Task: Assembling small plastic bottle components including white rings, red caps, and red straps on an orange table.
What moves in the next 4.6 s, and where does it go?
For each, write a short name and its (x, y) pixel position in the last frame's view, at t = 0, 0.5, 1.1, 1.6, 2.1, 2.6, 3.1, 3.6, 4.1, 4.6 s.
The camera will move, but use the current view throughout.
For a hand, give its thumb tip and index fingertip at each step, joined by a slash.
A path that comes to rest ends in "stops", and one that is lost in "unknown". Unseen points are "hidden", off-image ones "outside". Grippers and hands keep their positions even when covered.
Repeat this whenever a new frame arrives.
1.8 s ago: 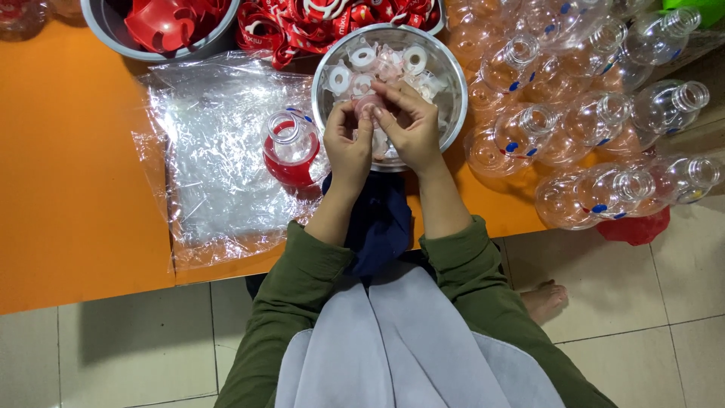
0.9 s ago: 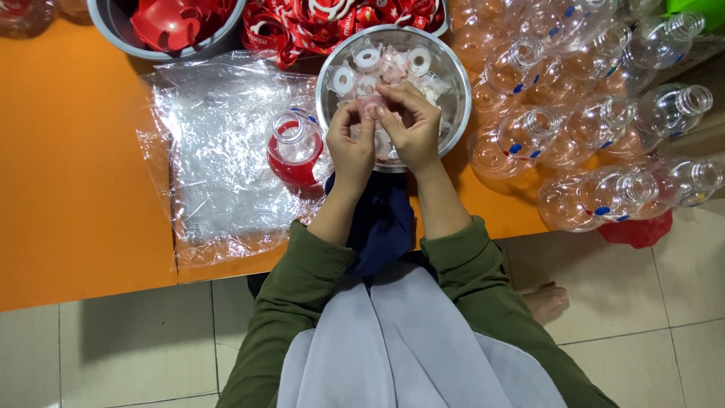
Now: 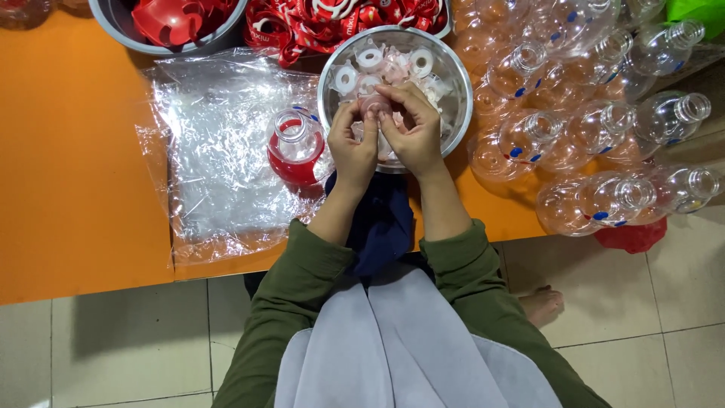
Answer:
translucent pink bottle cap: (375, 107) (380, 111) (368, 123) (372, 118) (413, 88) (310, 127) (297, 121) stops
left hand: (371, 109)/(373, 102) (375, 115)/(374, 95) (369, 122)/(397, 137) (371, 121)/(384, 133) (348, 150)/(351, 137) (306, 147)/(286, 119) (302, 142)/(278, 106) (310, 140)/(281, 110) (309, 136)/(280, 108) (308, 136)/(276, 114)
right hand: (375, 108)/(376, 85) (397, 112)/(393, 69) (418, 100)/(399, 88) (357, 139)/(370, 87) (397, 104)/(416, 65) (293, 152)/(287, 107) (292, 142)/(269, 108) (283, 146)/(276, 89) (273, 148)/(289, 103) (276, 142)/(285, 97)

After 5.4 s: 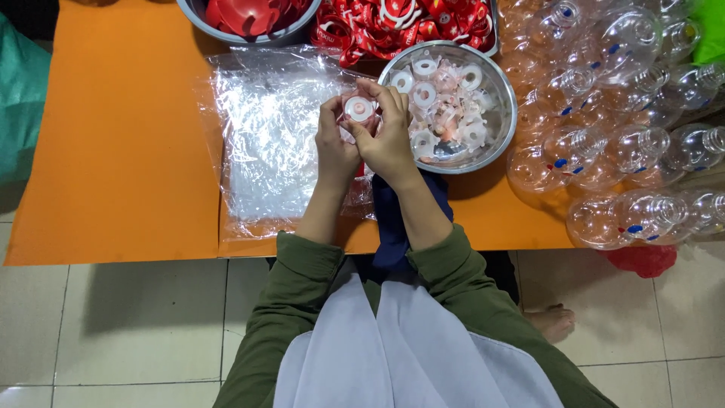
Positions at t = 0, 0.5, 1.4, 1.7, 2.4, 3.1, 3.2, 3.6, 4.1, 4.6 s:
translucent pink bottle cap: (359, 110) (359, 107) (326, 97) (345, 102) stops
clear bottle with red collar: (356, 137) (358, 135) (325, 124) (333, 131) stops
red printed strap with white rings: hidden hidden hidden hidden hidden hidden hidden hidden (395, 25) outside
left hand: (376, 120)/(345, 99) (379, 119)/(348, 98) (350, 113)/(310, 88) (347, 126)/(308, 100) (411, 77)/(405, 67) (380, 74)/(373, 56) (383, 85)/(378, 58) (386, 102)/(379, 63) (394, 94)/(381, 67) (400, 69)/(366, 52)
right hand: (340, 125)/(358, 80) (343, 134)/(376, 86) (345, 152)/(353, 110) (361, 155)/(368, 115) (429, 96)/(421, 85) (383, 54)/(374, 54) (379, 62)/(373, 58) (379, 67)/(375, 61) (392, 27)/(386, 23) outside

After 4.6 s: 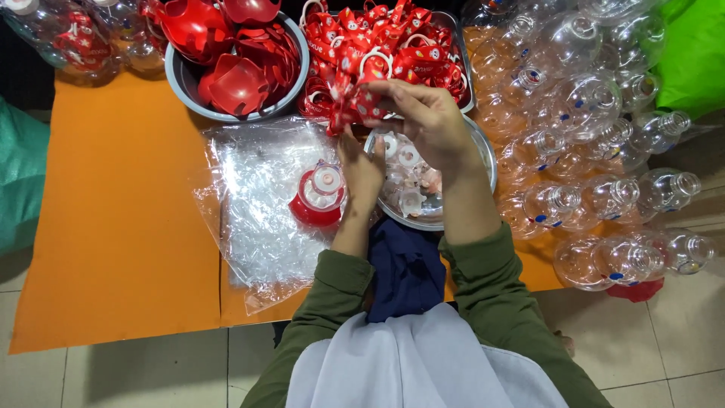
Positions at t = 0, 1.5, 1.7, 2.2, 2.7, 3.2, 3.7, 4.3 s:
red printed strap with white rings: (357, 104) (390, 236) (396, 245) (390, 244) (404, 239) (397, 247) (401, 248) (406, 234)
left hand: (378, 137)/(345, 121) (406, 241)/(411, 235) (391, 230)/(383, 253) (364, 225)/(378, 237) (393, 255)/(394, 236) (393, 253)/(380, 214) (375, 285)/(369, 291) (369, 278)/(375, 259)
right hand: (392, 95)/(370, 86) (406, 243)/(416, 175) (384, 270)/(387, 211) (411, 241)/(402, 218) (434, 229)/(421, 242) (418, 238)/(407, 247) (463, 207)/(449, 213) (462, 201)/(448, 205)

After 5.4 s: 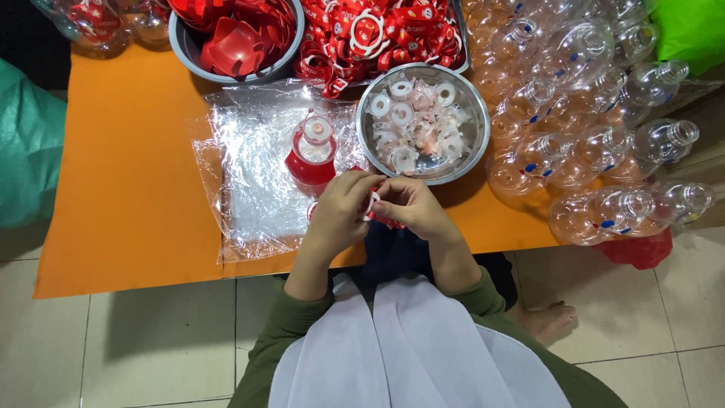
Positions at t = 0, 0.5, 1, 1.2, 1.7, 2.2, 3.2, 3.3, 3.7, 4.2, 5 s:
red printed strap with white rings: (375, 210) (333, 193) (335, 184) (328, 183) (327, 180) (317, 186) (341, 189) (340, 189) (333, 175) (355, 181) (327, 178)
left hand: (365, 209)/(381, 178) (245, 176)/(246, 167) (257, 173)/(258, 168) (234, 177)/(234, 171) (212, 190)/(207, 183) (207, 189)/(202, 182) (274, 190)/(257, 175) (271, 188)/(256, 174) (234, 182)/(221, 174) (260, 186)/(243, 190) (215, 192)/(203, 172)
right hand: (368, 203)/(369, 202) (414, 188)/(414, 184) (430, 149)/(434, 149) (432, 155)/(429, 147) (444, 152)/(438, 139) (437, 173)/(436, 151) (435, 148)/(437, 134) (435, 149)/(438, 132) (459, 151)/(458, 130) (467, 147)/(467, 130) (452, 166)/(457, 149)

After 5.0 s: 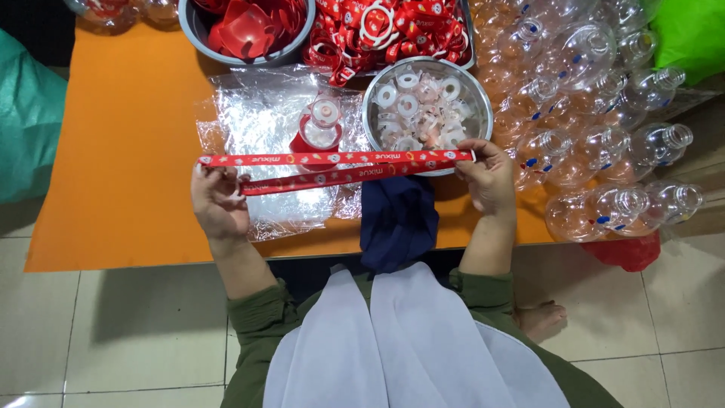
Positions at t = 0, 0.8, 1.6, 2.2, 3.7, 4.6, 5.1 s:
red printed strap with white rings: (334, 168) (331, 193) (376, 163) (374, 162) (377, 182) (383, 176) (387, 159)
left hand: (222, 175)/(211, 156) (284, 154)/(294, 146) (374, 173)/(376, 167) (367, 166)/(358, 166) (369, 157)/(379, 161) (389, 175)/(394, 171) (382, 176)/(396, 197)
right hand: (457, 162)/(462, 145) (373, 189)/(372, 168) (400, 143)/(392, 141) (397, 148)/(392, 151) (393, 150)/(393, 144) (405, 145)/(402, 146) (418, 113)/(416, 110)

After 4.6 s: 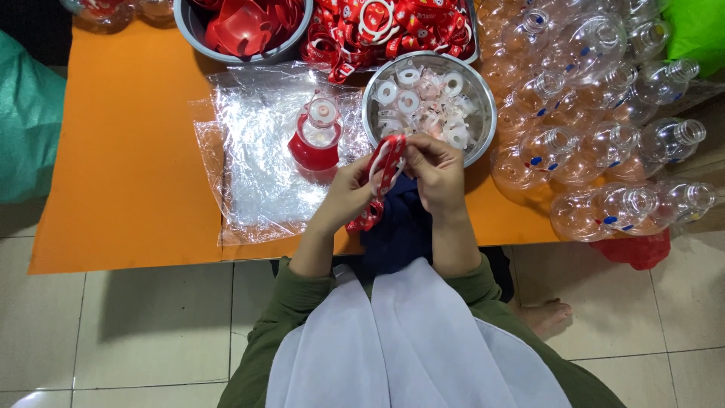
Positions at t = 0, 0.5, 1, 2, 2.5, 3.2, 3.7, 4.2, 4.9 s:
red printed strap with white rings: (382, 176) (385, 158) (383, 153) (366, 164) (387, 176) (384, 172) (385, 180) (377, 178) (365, 192)
left hand: (387, 174)/(393, 170) (380, 176)/(395, 197) (376, 179)/(392, 187) (364, 175)/(372, 176) (382, 189)/(390, 190) (384, 192)/(390, 182) (378, 194)/(388, 183) (371, 190)/(378, 186) (356, 185)/(353, 164)
right hand: (404, 143)/(401, 144) (418, 108)/(415, 106) (419, 98)/(418, 93) (397, 164)/(396, 151) (389, 155)/(394, 151) (405, 149)/(402, 146) (394, 169)/(391, 163) (387, 174)/(384, 167) (380, 182)/(372, 182)

